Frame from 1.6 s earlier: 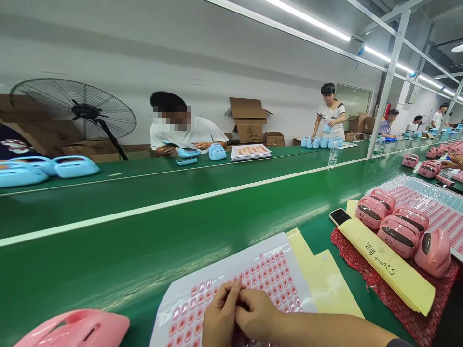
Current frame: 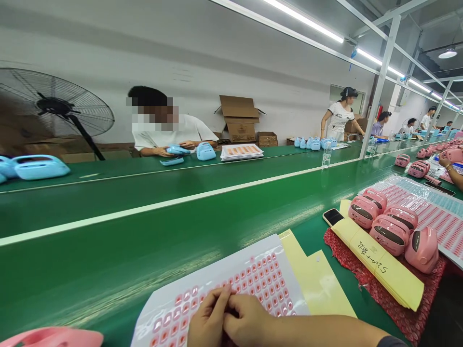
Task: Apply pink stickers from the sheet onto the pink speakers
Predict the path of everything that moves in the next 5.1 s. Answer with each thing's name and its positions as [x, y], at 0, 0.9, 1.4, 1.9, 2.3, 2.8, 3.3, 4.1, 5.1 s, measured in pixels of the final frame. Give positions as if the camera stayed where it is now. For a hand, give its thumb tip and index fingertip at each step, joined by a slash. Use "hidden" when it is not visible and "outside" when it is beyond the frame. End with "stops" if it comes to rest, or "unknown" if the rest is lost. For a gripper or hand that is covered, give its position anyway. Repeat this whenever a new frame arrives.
right hand: [220, 319]/[203, 323] [217, 320]/[201, 323] [218, 319]/[203, 320] [218, 319]/[204, 318] [219, 318]/[202, 317] [218, 319]/[201, 321] [216, 324]/[201, 327] [217, 324]/[199, 324] [212, 333]/[201, 327]

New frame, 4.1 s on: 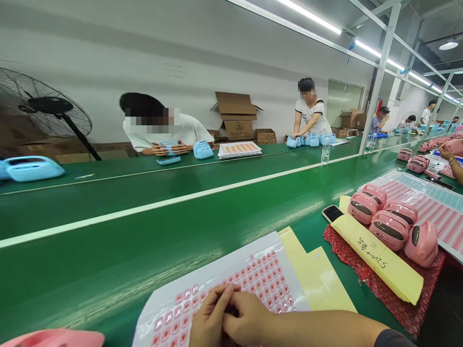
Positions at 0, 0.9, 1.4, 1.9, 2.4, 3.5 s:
left hand: [237, 285]/[231, 293] [230, 290]/[233, 290] [184, 292]/[209, 280] [151, 315]/[201, 285] [156, 316]/[202, 286] [172, 303]/[206, 289]
right hand: [218, 322]/[199, 323] [212, 330]/[201, 325] outside/[174, 326] outside outside [201, 346]/outside

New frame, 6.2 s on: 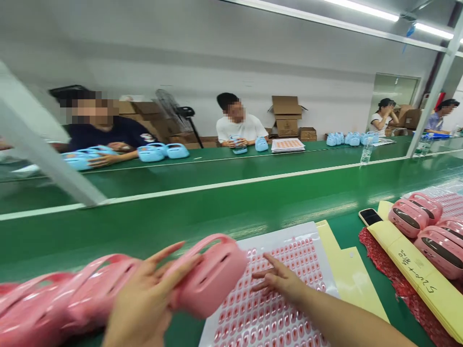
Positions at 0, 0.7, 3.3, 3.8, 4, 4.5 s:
pink speaker with handle: hidden [256, 280] [273, 260] stops
right hand: [265, 278]/[259, 255] [285, 263]/[257, 270] [288, 254]/[287, 247] [275, 276]/[282, 252] [275, 276]/[284, 248] [276, 271]/[283, 248]

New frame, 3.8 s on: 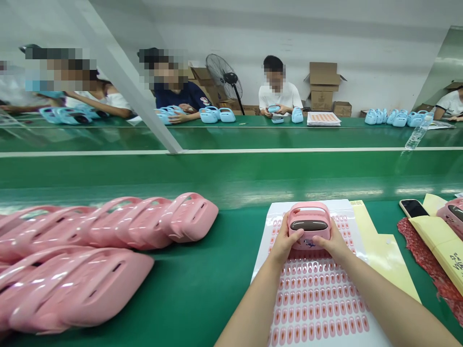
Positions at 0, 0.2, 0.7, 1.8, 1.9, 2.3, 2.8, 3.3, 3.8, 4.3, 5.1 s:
pink speaker with handle: [309, 227] [311, 226] [311, 227] [315, 226] [315, 225] [321, 240] [327, 259] [330, 265] [326, 241] [322, 231] [323, 236]
left hand: [303, 230]/[298, 209] [309, 234]/[301, 210] [311, 232]/[303, 212] [318, 235]/[306, 212] [319, 236]/[305, 212] [322, 281]/[295, 217] [337, 318]/[298, 226] [341, 320]/[298, 228] [315, 251]/[300, 207] [303, 223]/[295, 196] [307, 232]/[294, 199]
right hand: [312, 237]/[317, 218] [312, 237]/[319, 216] [313, 234]/[318, 215] [316, 238]/[324, 214] [318, 239]/[326, 213] [336, 284]/[337, 215] [365, 325]/[343, 222] [357, 346]/[353, 219] [351, 256]/[335, 208] [341, 231]/[334, 199] [343, 267]/[334, 202]

